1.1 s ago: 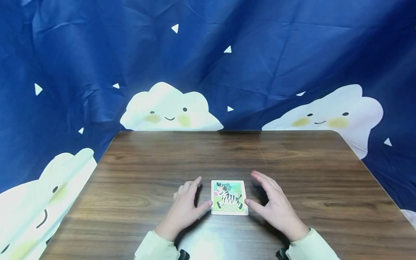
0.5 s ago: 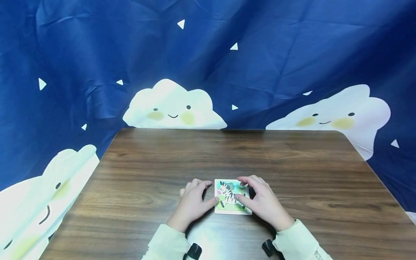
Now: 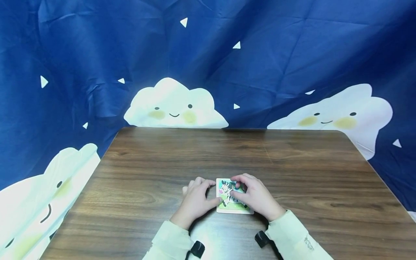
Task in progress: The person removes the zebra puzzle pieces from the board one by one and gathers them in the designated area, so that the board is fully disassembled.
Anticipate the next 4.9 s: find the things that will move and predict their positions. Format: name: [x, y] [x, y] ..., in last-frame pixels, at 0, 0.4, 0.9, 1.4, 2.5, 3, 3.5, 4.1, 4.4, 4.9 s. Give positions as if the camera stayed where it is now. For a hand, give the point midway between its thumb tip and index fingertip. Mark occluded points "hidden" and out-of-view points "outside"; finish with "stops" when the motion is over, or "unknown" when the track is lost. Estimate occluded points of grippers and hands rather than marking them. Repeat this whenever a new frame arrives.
turquoise puzzle piece with zebra ear: [225, 185] [225, 185] [225, 184] [225, 183] [227, 181] [239, 178] [253, 173] [267, 171] [273, 168] [275, 166]
right hand: [235, 186] [232, 185] [230, 184] [229, 184] [235, 178] [246, 173] [261, 169] [274, 168] [279, 165] [283, 161]

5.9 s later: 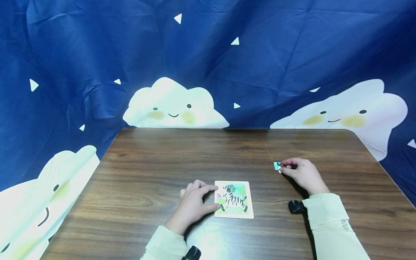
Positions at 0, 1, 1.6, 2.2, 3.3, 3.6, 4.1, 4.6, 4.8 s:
right hand: [285, 166] [267, 167] [245, 176] [231, 188] [230, 191] [230, 189] [231, 189] [234, 189] [236, 189]

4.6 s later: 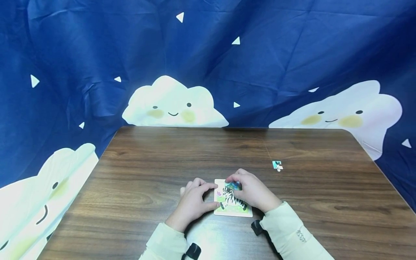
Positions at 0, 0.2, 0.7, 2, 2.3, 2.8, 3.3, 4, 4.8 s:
teal puzzle piece with zebra mane: [232, 186] [233, 187] [234, 187] [258, 172] [265, 168] [281, 163] [297, 163] [305, 164] [302, 166]
right hand: [234, 187] [235, 187] [236, 188] [265, 170] [273, 166] [291, 163] [305, 163] [314, 165] [313, 166]

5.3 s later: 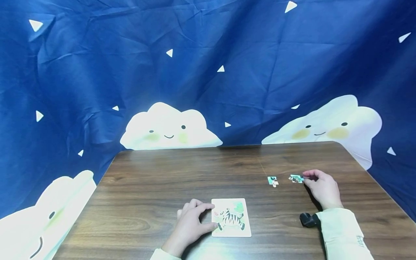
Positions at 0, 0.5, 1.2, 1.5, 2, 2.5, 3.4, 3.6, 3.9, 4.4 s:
green corner puzzle piece: [239, 207] [239, 207] [239, 207] [239, 207] [239, 207] [239, 208] [242, 205] [247, 203] [256, 198] [269, 193]
right hand: [308, 177] [307, 175] [283, 176] [268, 183] [250, 200] [247, 208] [251, 204] [255, 202] [264, 197] [277, 191]

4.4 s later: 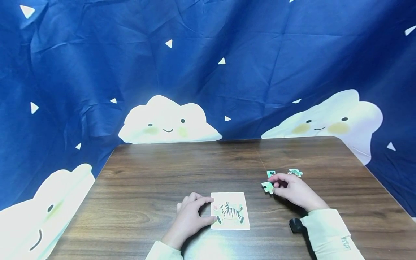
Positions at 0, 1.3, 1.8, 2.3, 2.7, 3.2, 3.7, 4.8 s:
green corner puzzle piece: [268, 187] [308, 181] [318, 176] [317, 173] stops
right hand: [276, 185] [315, 180] [326, 175] [325, 172] [326, 171] [325, 176] [308, 175] [244, 198]

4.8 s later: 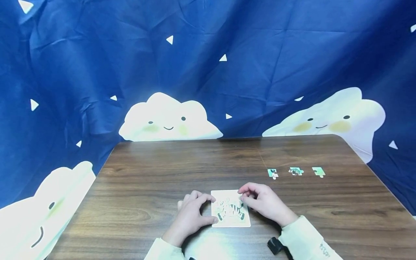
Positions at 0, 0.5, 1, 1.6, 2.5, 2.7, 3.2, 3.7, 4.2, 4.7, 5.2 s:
puzzle piece with pink zebra muzzle: [219, 207] [219, 207] [219, 207] [219, 207] [220, 207] [220, 206] [227, 203] [235, 201] [250, 199] [268, 196] [279, 196]
right hand: [245, 196] [234, 202] [231, 202] [229, 204] [230, 205] [230, 205] [238, 201] [245, 200] [260, 198] [278, 196] [288, 195]

